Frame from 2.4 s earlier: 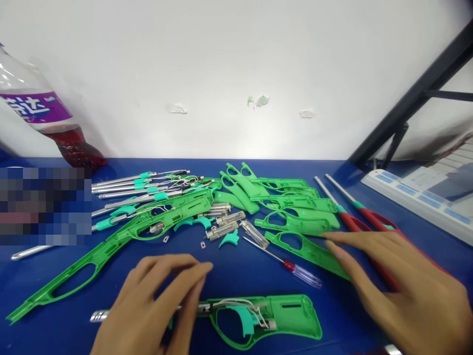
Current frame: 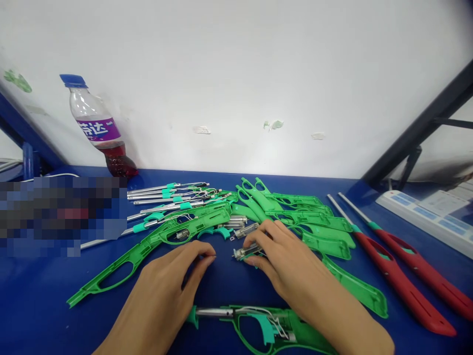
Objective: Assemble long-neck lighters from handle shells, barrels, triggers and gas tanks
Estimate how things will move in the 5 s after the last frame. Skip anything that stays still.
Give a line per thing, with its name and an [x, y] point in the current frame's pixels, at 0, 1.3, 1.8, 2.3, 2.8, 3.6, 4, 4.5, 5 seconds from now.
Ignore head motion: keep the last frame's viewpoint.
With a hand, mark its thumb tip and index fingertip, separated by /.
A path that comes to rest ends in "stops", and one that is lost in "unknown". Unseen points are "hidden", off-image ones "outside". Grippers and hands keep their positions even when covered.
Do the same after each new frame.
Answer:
clear gas tank: [248, 252] [245, 238] [235, 257] [234, 267] [232, 282] [241, 270] [258, 240] [256, 242] [255, 243]
small metal clip: hidden hidden [218, 255] [216, 259] [214, 275] [222, 265] hidden hidden hidden
left hand: [209, 254]/[215, 253] [209, 258]/[220, 258] [201, 262]/[215, 262] [200, 260]/[216, 259] [192, 279]/[191, 322] [210, 265]/[213, 266] [236, 309]/[243, 300] [223, 303]/[248, 317] [222, 309]/[245, 322]
right hand: [251, 255]/[246, 252] [249, 246]/[244, 242] [238, 264]/[228, 262] [236, 277]/[228, 278] [241, 293]/[243, 308] [244, 278]/[238, 280] [254, 246]/[249, 241] stops

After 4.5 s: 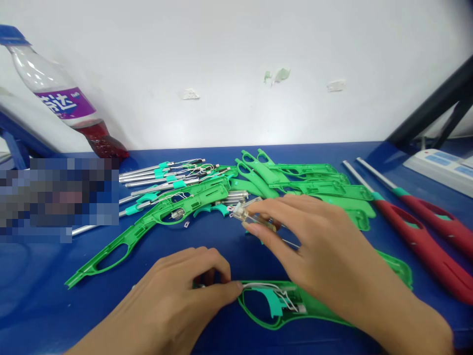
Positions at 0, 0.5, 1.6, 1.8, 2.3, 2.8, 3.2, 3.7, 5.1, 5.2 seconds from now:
clear gas tank: [255, 216] [255, 217] [255, 219] [255, 219] [252, 218] [285, 222] [321, 269] [299, 274] [296, 273] [295, 275]
green handle shell with metal barrel and trigger: [272, 301] [271, 301] [272, 301] [272, 298] [252, 291] [259, 288] [263, 289] stops
left hand: [220, 281]/[248, 293] [220, 285]/[245, 297] [222, 281]/[239, 297] [218, 288]/[237, 299] [200, 280]/[219, 287] [257, 282]/[266, 280] [262, 273]/[273, 287] [255, 264]/[262, 282] [256, 274]/[266, 281] [251, 273]/[266, 282]
right hand: [252, 222]/[246, 216] [252, 223]/[246, 217] [253, 221]/[246, 217] [252, 223]/[245, 217] [252, 225]/[244, 215] [288, 237]/[270, 220] [328, 277]/[312, 255] [311, 278]/[297, 270] [310, 275]/[297, 268] [309, 280]/[297, 273]

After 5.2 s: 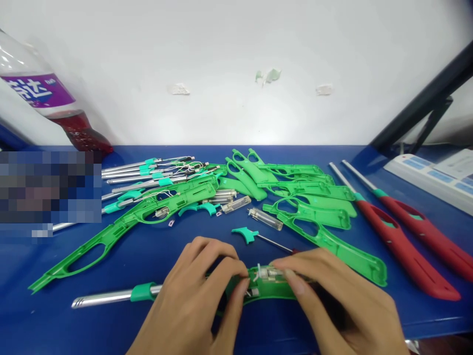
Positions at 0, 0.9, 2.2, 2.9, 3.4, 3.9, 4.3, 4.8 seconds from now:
clear gas tank: [276, 274] [270, 277] [265, 277] [268, 274] [267, 277] stops
left hand: [234, 274]/[248, 282] [233, 274]/[245, 284] [231, 272]/[246, 284] [232, 271]/[245, 277] [232, 276]/[248, 285] [228, 282]/[247, 282] [223, 284]/[247, 279] [229, 281]/[251, 284]
right hand: [290, 279]/[278, 272] [287, 278]/[272, 273] [291, 286]/[267, 277] [295, 283]/[271, 272] [302, 300]/[272, 280] [307, 303]/[273, 288] unknown

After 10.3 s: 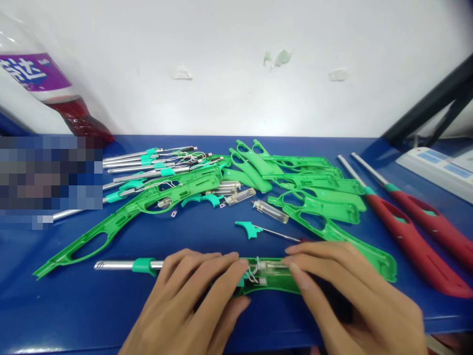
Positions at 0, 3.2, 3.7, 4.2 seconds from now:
green handle shell with metal barrel and trigger: [246, 275] [241, 288] [245, 285] [245, 282]
green handle cover shell: [351, 242] [264, 283] [266, 280] [267, 278]
left hand: [235, 291]/[247, 266] [182, 279]/[204, 274] [186, 279]/[207, 272] [187, 271]/[204, 277]

